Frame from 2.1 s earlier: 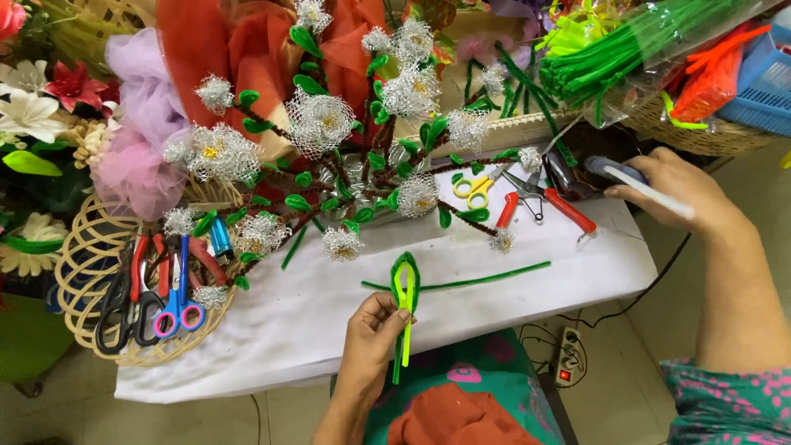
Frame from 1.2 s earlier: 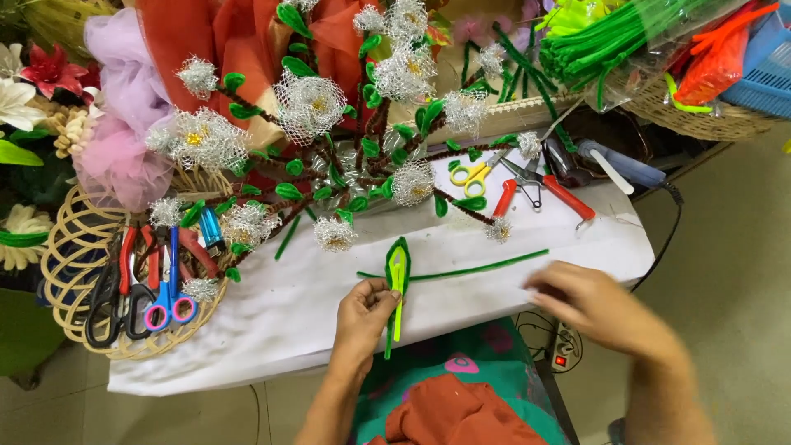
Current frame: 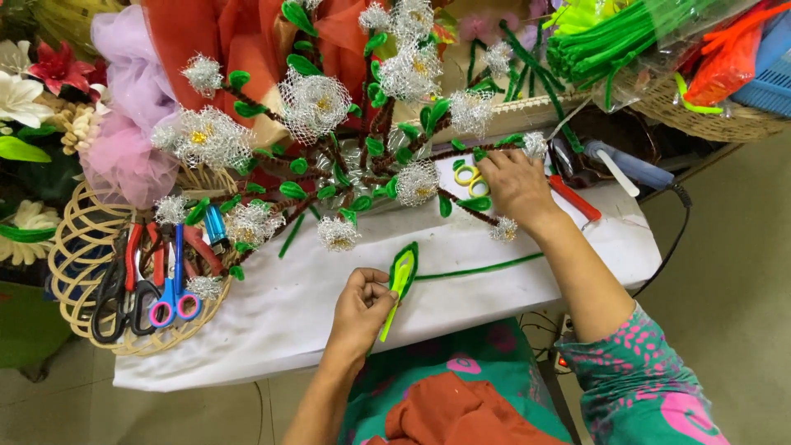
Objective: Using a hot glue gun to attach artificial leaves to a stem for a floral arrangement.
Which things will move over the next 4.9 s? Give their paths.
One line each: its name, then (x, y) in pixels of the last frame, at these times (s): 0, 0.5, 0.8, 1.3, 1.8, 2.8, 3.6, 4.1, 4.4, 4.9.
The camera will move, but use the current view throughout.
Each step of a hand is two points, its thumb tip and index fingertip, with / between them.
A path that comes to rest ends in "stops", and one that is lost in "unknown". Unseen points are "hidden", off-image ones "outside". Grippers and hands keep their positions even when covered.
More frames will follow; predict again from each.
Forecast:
green and lime pipe-cleaner leaf: (402, 274) (396, 289) (394, 296) (397, 303) (396, 307) stops
small yellow-handled scissors: (476, 178) (465, 209) (455, 263) (437, 262) (412, 302) (426, 294) (412, 295) (424, 280) (418, 285) (413, 290)
left hand: (393, 294)/(387, 281) (389, 308)/(383, 299) (387, 314)/(381, 304) (391, 320)/(384, 314) (389, 324)/(383, 317) (393, 323)/(392, 311) (396, 326)/(398, 306) (397, 327)/(404, 310) (397, 328)/(407, 310) (400, 327)/(399, 304)
right hand: (505, 199)/(482, 168) (498, 222)/(484, 203) (467, 277)/(466, 265) (452, 283)/(448, 268) (426, 312)/(422, 304) (441, 311)/(436, 296) (424, 306)/(423, 297) (437, 299)/(432, 283) (433, 300)/(426, 287) (434, 302)/(428, 295)

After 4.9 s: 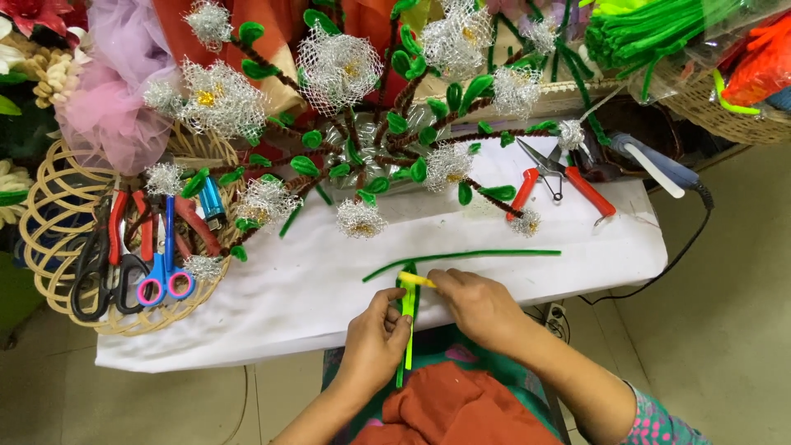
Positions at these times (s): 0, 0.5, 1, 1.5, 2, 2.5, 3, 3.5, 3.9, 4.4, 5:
small yellow-handled scissors: (424, 281) (422, 279) (424, 284) (428, 277) (422, 288) (432, 271) (433, 272) (430, 286) (433, 291) (432, 284) (430, 301)
left hand: (407, 318)/(405, 294) (406, 319)/(405, 295) (407, 320)/(402, 298) (407, 319)/(404, 303) (407, 320)/(406, 303) (407, 319)/(407, 302) (408, 320)/(409, 303) (407, 320)/(409, 304) (407, 322)/(408, 305) (407, 321)/(409, 309) (408, 320)/(407, 319)
right hand: (443, 294)/(436, 286) (438, 293)/(436, 280) (434, 297)/(436, 288) (438, 293)/(442, 285) (435, 299)/(439, 295) (442, 286)/(443, 276) (445, 288)/(448, 288) (441, 298)/(442, 292) (443, 305)/(444, 299) (441, 300)/(443, 294) (439, 313)/(441, 308)

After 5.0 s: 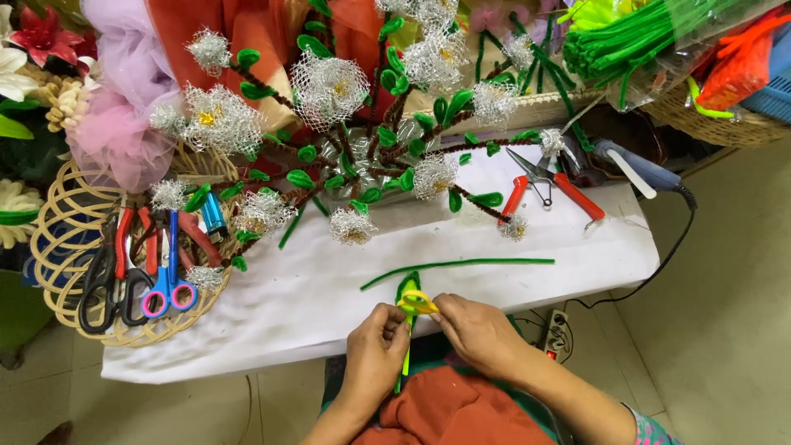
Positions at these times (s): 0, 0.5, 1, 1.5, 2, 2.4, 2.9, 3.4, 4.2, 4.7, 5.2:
green and lime pipe-cleaner leaf: (408, 305) (408, 301) (408, 300) (413, 298) (421, 288) (411, 281) (423, 286) (430, 281) (432, 286) (429, 298) (429, 300)
small yellow-handled scissors: (424, 304) (428, 276) (425, 280) (478, 231) (483, 189) stops
left hand: (405, 325)/(404, 324) (405, 325)/(400, 322) (403, 324)/(399, 321) (406, 322)/(397, 314) (412, 309)/(410, 304) (405, 314)/(402, 299) (413, 319)/(423, 299) (422, 314)/(432, 311) (422, 314)/(430, 326) (412, 320)/(420, 336) (412, 321)/(417, 339)
right hand: (435, 316)/(437, 312) (438, 291)/(443, 286) (436, 299)/(440, 292) (485, 252)/(486, 229) (498, 216)/(506, 213) (484, 212)/(507, 204) (428, 304)/(420, 296) (426, 300)/(428, 296) (441, 285)/(440, 282) (446, 272)/(439, 271) (445, 268)/(441, 279)

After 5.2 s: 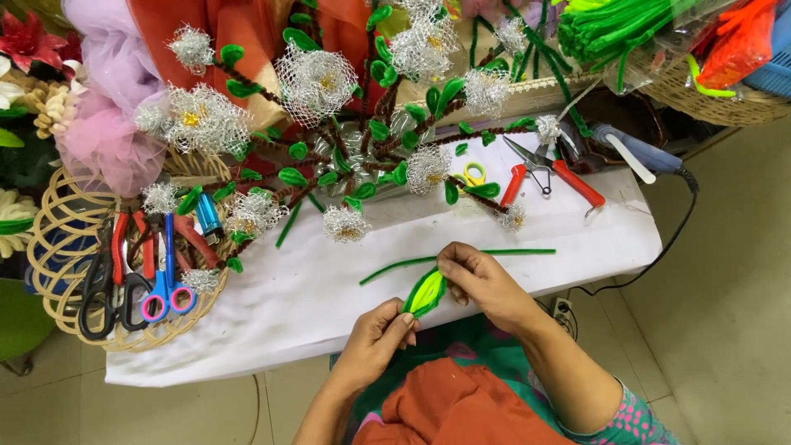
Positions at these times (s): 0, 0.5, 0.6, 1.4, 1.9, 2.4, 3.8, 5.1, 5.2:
green and lime pipe-cleaner leaf: (426, 294) (432, 297) (432, 297) (440, 290) (399, 263) (396, 269) (392, 274) (386, 277) (379, 276)
left hand: (410, 315)/(415, 333) (418, 315)/(422, 331) (417, 315)/(424, 329) (430, 314)/(439, 328) (405, 288)/(416, 278) (411, 291)/(422, 298) (404, 285)/(397, 260) (399, 285)/(397, 265) (394, 283)/(392, 266)
right hand: (441, 261)/(438, 273) (431, 271)/(437, 283) (433, 267)/(435, 280) (427, 272)/(431, 287) (411, 320)/(424, 305) (422, 304)/(427, 287) (430, 299)/(429, 289) (452, 273)/(448, 265) (473, 251)/(472, 240)

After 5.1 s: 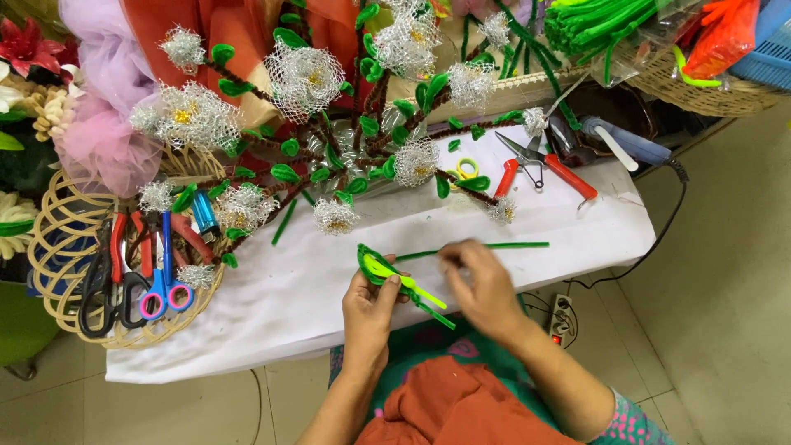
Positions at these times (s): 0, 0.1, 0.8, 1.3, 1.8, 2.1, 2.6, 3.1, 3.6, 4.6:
green and lime pipe-cleaner leaf: (382, 269) (375, 268) (356, 261) (366, 257) (363, 253) (369, 252) (370, 251) (373, 252) (378, 253) (381, 256)
blue-grey hot glue gun: (627, 141) (627, 141) (627, 141) (621, 126) (748, 214) (565, 294) (462, 295) (461, 291) (464, 290) (467, 287)
left hand: (395, 276)/(393, 258) (389, 275)/(387, 258) (369, 265)/(370, 254) (381, 260)/(380, 250) (380, 255)/(377, 246) (385, 253)/(383, 246) (384, 250)/(382, 245) (388, 253)/(387, 247) (394, 256)/(390, 249) (398, 257)/(395, 251)
right hand: (446, 263)/(442, 256) (467, 242)/(467, 231) (608, 157)/(658, 137) (629, 146)/(637, 138) (717, 243)/(738, 220) (560, 331)/(562, 296) (462, 317)/(471, 298) (462, 309)/(475, 294) (468, 311)/(484, 299) (472, 308)/(490, 298)

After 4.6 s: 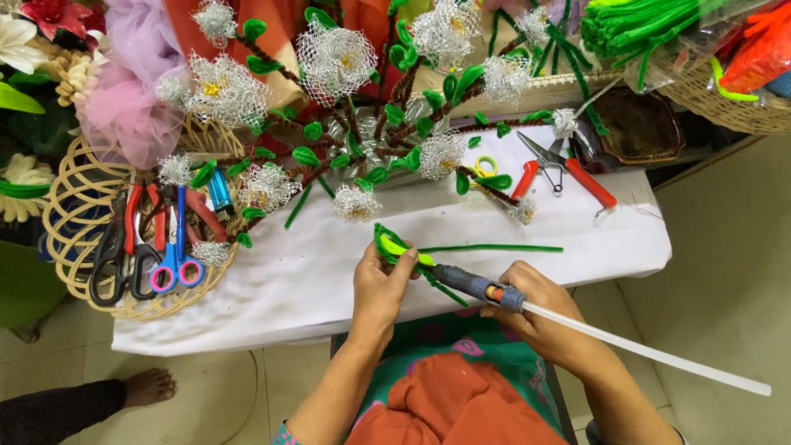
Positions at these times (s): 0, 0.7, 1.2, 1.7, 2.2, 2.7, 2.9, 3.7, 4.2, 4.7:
green and lime pipe-cleaner leaf: (395, 248) (398, 248) (400, 248) (402, 247) (404, 246) (407, 245) (409, 246) (408, 244) (411, 245) (428, 241)
blue-grey hot glue gun: (480, 287) (481, 287) (485, 289) (491, 290) (492, 292) (509, 287) (573, 266) (645, 141) (671, 147) (671, 147)
left hand: (413, 251)/(410, 245) (415, 252)/(412, 247) (417, 252)/(414, 246) (421, 252)/(417, 246) (422, 251)/(419, 245) (425, 249)/(422, 245) (426, 250)/(424, 244) (424, 248)/(425, 239) (425, 247)/(425, 239) (433, 260)/(432, 247)
right hand: (484, 308)/(502, 300) (485, 308)/(503, 300) (490, 310)/(495, 298) (491, 311)/(496, 298) (492, 312)/(512, 304) (509, 308)/(529, 303) (566, 295)/(581, 285) (644, 149)/(661, 130) (471, 288)/(475, 267) (461, 264)/(454, 255)

